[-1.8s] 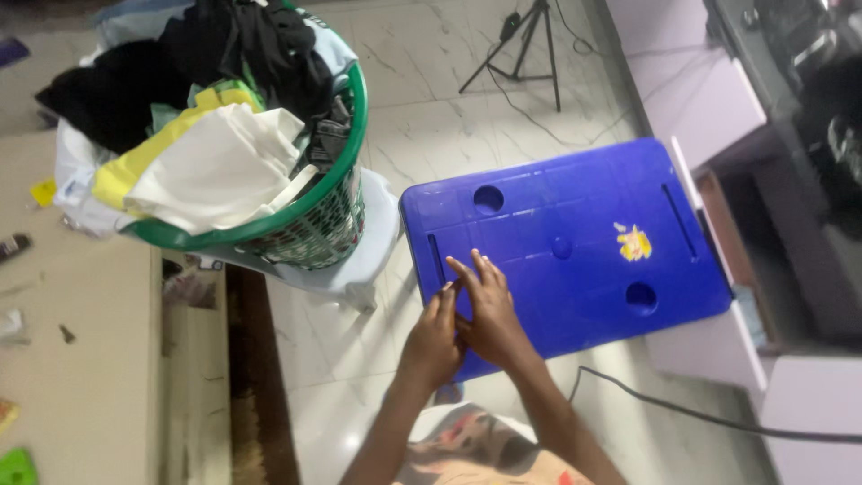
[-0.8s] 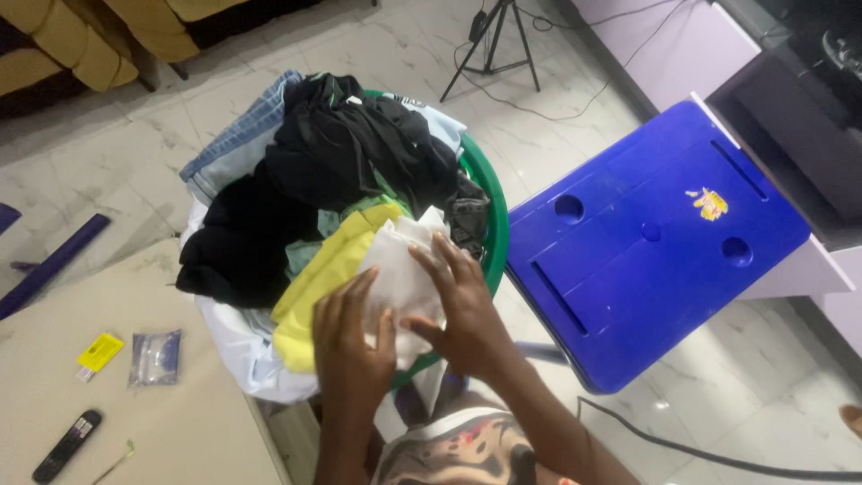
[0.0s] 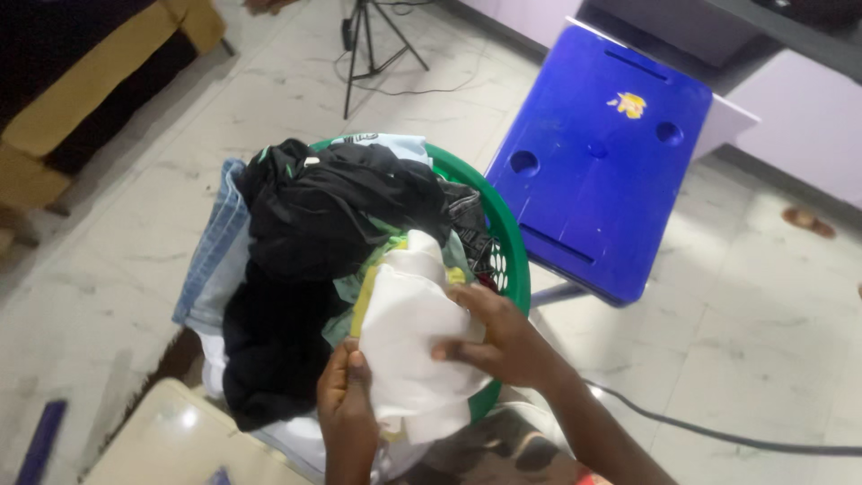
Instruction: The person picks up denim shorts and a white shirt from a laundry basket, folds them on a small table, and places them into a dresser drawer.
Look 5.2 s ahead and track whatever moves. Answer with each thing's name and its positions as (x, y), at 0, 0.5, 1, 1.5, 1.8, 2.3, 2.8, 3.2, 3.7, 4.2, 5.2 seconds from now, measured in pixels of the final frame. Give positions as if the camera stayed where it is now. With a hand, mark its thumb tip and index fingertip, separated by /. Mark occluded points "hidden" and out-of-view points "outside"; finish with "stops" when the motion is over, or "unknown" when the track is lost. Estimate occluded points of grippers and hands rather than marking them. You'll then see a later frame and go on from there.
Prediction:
white garment: (412, 344) (446, 380) (767, 377) (707, 223) (656, 238) (661, 199) (654, 181) (638, 211) (682, 62) (576, 191) (630, 136)
left hand: (357, 352)/(379, 344) (414, 457)/(438, 346) (546, 374)/(552, 335) (615, 249)/(620, 246) (625, 210)/(626, 211) (676, 213)/(659, 187) (560, 170)/(574, 161) (576, 264)/(578, 266) (604, 135)/(594, 127) (595, 269)/(581, 271) (680, 172)/(661, 171)
right hand: (434, 350)/(445, 296) (481, 383)/(464, 357) (828, 329)/(803, 268) outside/(834, 204) (711, 247)/(705, 210) (700, 174)/(688, 175) (773, 165)/(751, 156) (726, 169)/(712, 153) outside (677, 157)/(669, 149) (712, 149)/(690, 140)

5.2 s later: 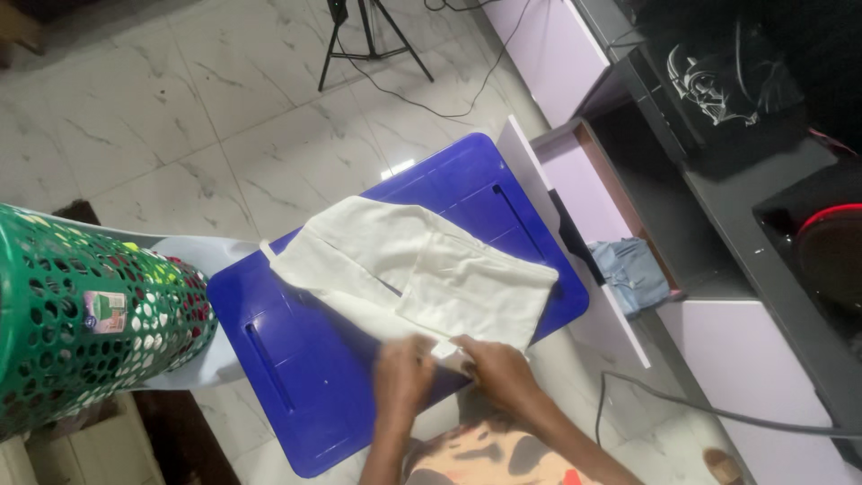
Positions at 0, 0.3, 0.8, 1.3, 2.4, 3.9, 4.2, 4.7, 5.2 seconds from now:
white garment: (418, 276) (426, 261) (420, 198) (416, 293) (443, 261) (448, 293) (446, 298) (443, 299) (448, 288)
left hand: (431, 356)/(422, 338) (381, 306)/(395, 298) (256, 266)/(258, 258) (346, 396)/(348, 375) (380, 246)/(381, 232) (366, 318)/(330, 308) (324, 333)/(322, 332) (296, 373)/(283, 374) (433, 318)/(405, 285)
right hand: (462, 360)/(449, 332) (499, 328)/(479, 322) (556, 133)/(547, 125) (547, 287)/(518, 287) (477, 147)/(470, 154) (519, 219)/(529, 215) (530, 216)/(526, 203) (521, 231)/(524, 222) (511, 306)/(513, 264)

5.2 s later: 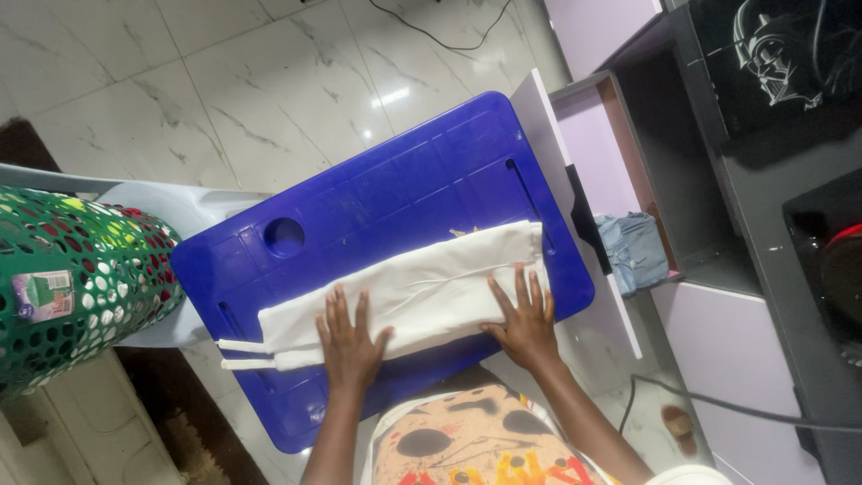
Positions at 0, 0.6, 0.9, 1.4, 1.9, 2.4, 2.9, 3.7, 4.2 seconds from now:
white garment: (411, 296) (408, 290) (401, 282) (391, 286) (398, 293) (399, 290) (409, 284) (421, 300) (420, 299)
left hand: (390, 328)/(361, 289) (294, 336)/(271, 347) (281, 347)/(251, 335) (241, 341)/(232, 323) (287, 331)/(281, 314) (286, 320)/(273, 307) (297, 326)/(287, 304) (347, 320)/(334, 311) (309, 352)/(341, 336)
right hand: (479, 326)/(489, 278) (502, 325)/(496, 265) (325, 381)/(317, 321) (328, 329)/(329, 325) (305, 361)/(332, 324) (326, 342)/(332, 327) (308, 352)/(298, 315) (388, 357)/(396, 341) (331, 400)/(341, 362)

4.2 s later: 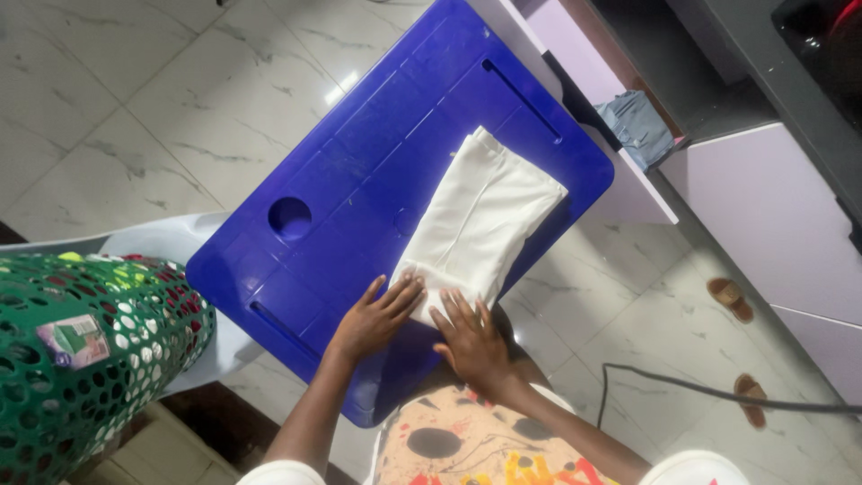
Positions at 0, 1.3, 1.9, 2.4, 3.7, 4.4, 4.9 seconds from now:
white garment: (480, 224) (478, 254) (484, 239) (488, 240) (471, 263) (480, 265) (494, 266)
left hand: (396, 317)/(419, 290) (431, 289)/(426, 284) (438, 243)/(423, 246) (442, 229)/(422, 230) (438, 245)/(421, 244) (444, 241)/(412, 264) (460, 243)/(441, 259)
right hand: (438, 347)/(433, 309) (502, 278)/(533, 254) (488, 280)/(500, 254) (507, 276)/(503, 261) (504, 255)/(504, 241) (502, 271)/(540, 234) (528, 271)/(533, 235)

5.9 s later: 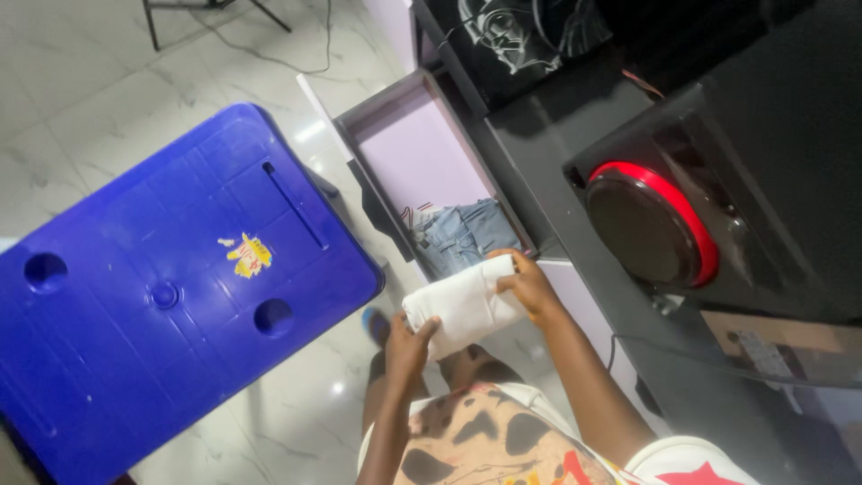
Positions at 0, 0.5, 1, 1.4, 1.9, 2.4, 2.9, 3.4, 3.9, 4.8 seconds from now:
white garment: (465, 304) (464, 257) (452, 192) (433, 178) (432, 172) (431, 156) (432, 140) (436, 151) (458, 181) (458, 181)
left hand: (435, 318)/(410, 311) (435, 266)/(411, 258) (429, 203)/(408, 194) (407, 189)/(388, 181) (410, 171)/(396, 163) (427, 161)/(397, 150) (441, 171)/(412, 151) (439, 184)/(433, 155) (438, 207)/(428, 178) (441, 335)/(429, 297)
right hand: (499, 289)/(489, 258) (491, 242)/(493, 207) (472, 176)/(463, 152) (452, 162)/(444, 142) (458, 163)/(445, 145) (453, 185)/(461, 172) (435, 162)/(413, 129) (440, 183)/(434, 149) (447, 209)/(442, 181) (449, 319)/(441, 274)

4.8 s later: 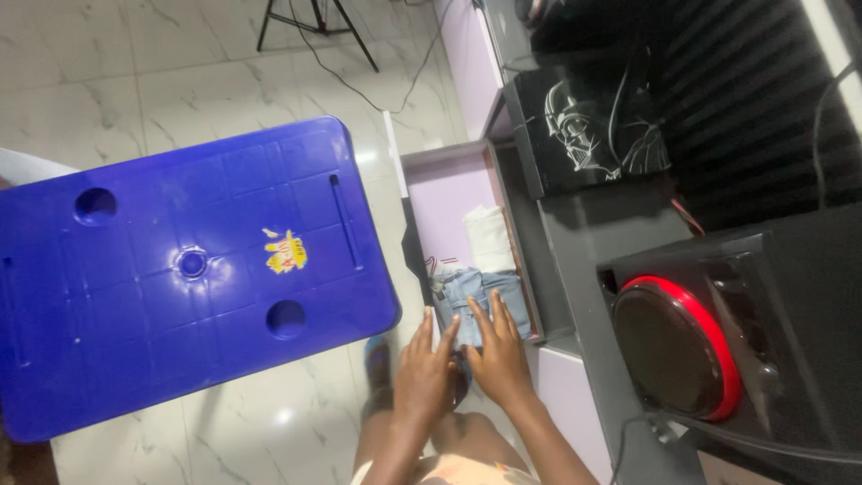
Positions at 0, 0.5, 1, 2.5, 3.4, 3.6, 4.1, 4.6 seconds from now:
left hand: (455, 359)/(454, 316) (320, 367)/(326, 314) (170, 374)/(150, 305) outside outside outside outside outside
right hand: (465, 345)/(471, 297) (331, 350)/(338, 297) (164, 358)/(178, 296) outside outside outside outside outside

